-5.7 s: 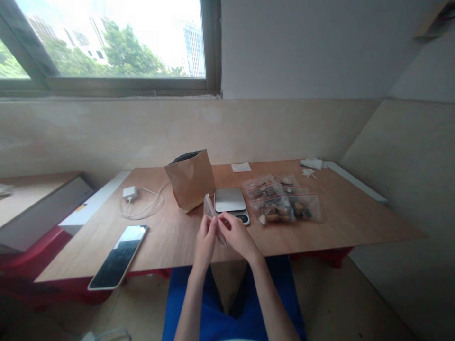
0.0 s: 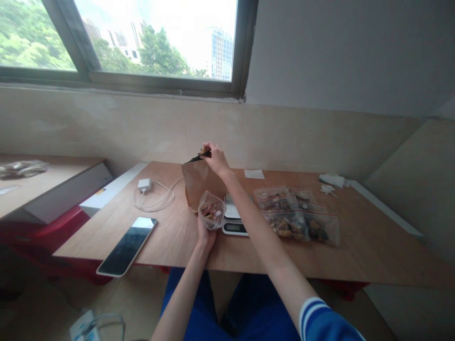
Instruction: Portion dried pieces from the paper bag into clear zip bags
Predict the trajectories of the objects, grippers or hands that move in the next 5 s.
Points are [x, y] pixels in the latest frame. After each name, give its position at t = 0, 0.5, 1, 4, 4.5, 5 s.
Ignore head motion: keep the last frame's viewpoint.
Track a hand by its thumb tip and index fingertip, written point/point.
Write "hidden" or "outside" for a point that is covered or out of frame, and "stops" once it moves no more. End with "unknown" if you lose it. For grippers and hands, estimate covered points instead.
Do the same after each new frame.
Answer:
bunch of brown dried pieces: hidden hidden hidden hidden [213, 212] [220, 169]
right hand: [202, 155]/[201, 148] [197, 160]/[200, 158] [198, 162]/[198, 158] [216, 224]/[211, 226] [216, 218]/[208, 214] [214, 173]/[216, 164]

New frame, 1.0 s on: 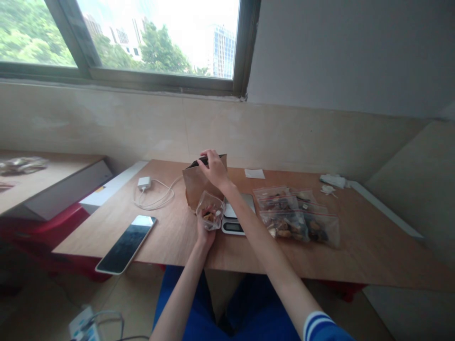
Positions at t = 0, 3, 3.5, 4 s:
bunch of brown dried pieces: hidden hidden [213, 211] [220, 168]
right hand: [198, 160]/[198, 157] [216, 223]/[211, 225] [215, 217]/[208, 213] [214, 171]/[216, 163]

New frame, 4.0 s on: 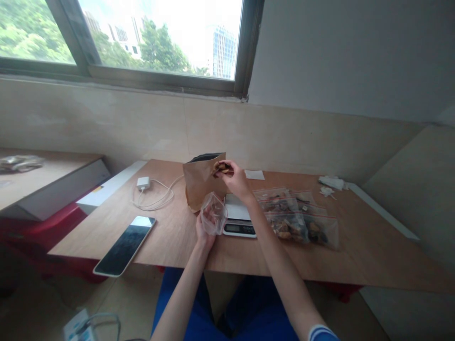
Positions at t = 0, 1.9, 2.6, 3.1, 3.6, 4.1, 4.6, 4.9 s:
clear zip bag: [213, 214] [216, 220] [224, 230] [222, 229] [208, 233] [201, 230] [205, 236] [205, 236]
clear zip bag: [288, 227] [288, 227] [288, 227] [288, 227] [288, 227] [289, 227] [287, 223] [261, 225]
left hand: [205, 209]/[210, 205] [208, 210]/[212, 210] [206, 217]/[210, 218] [203, 215]/[202, 221] [195, 221]/[186, 214] [210, 237]/[204, 223] [218, 226]/[216, 214] [237, 232]/[237, 218]
right hand: [216, 172]/[218, 164] [215, 200]/[216, 196] [237, 229]/[241, 212] [230, 247]/[222, 247] [268, 232]/[273, 217] [279, 230]/[277, 219] [281, 228]/[280, 216] [274, 220]/[266, 210]

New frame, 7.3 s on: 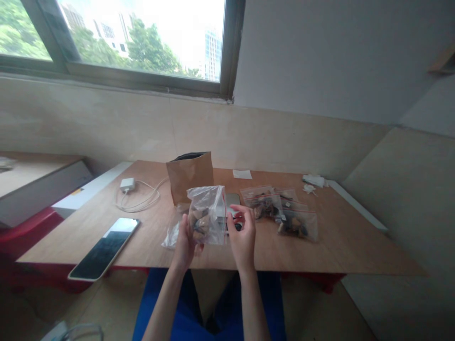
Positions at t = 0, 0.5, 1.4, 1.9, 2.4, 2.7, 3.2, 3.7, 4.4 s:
clear zip bag: [206, 215] [215, 218] [204, 217] [200, 216] [192, 214] stops
handful of brown dried pieces: hidden hidden [217, 226] [221, 223] [224, 224] [229, 226] [234, 229] [211, 146] [186, 153]
left hand: [189, 214]/[203, 218] [210, 219]/[212, 218] [194, 215]/[199, 217] [190, 215]/[196, 215] [181, 218]/[188, 216] [179, 221]/[184, 217] stops
right hand: [230, 213]/[231, 208] [216, 219]/[214, 212] [218, 216]/[216, 213] [227, 213]/[221, 213] [229, 220]/[227, 214] [233, 220]/[230, 214] [237, 220]/[236, 221] [218, 140]/[209, 145] [182, 150]/[184, 151]

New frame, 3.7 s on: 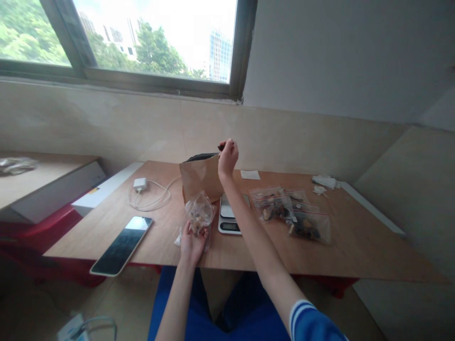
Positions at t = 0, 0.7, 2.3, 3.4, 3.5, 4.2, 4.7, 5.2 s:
handful of brown dried pieces: [223, 147] [198, 154] hidden hidden hidden hidden hidden hidden
bunch of brown dried pieces: hidden hidden hidden [204, 211] [204, 211] [207, 210] [208, 201] [210, 151]
right hand: [230, 141]/[221, 146] [194, 151]/[195, 152] [200, 228]/[192, 215] [202, 217]/[198, 215] [201, 216]/[198, 212] [202, 215]/[200, 214] [207, 204]/[204, 200] [210, 153]/[206, 151]

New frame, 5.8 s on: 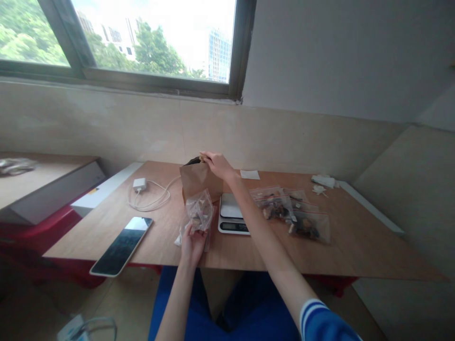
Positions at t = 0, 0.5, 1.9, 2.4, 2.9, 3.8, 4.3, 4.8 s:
bunch of brown dried pieces: hidden hidden hidden hidden [205, 211] [203, 150] hidden hidden
right hand: [204, 158]/[197, 155] [210, 166]/[200, 167] [197, 221]/[198, 214] [196, 224]/[198, 216] [201, 214]/[200, 212] [204, 147]/[200, 146] [201, 155]/[195, 157] [201, 156]/[201, 150]

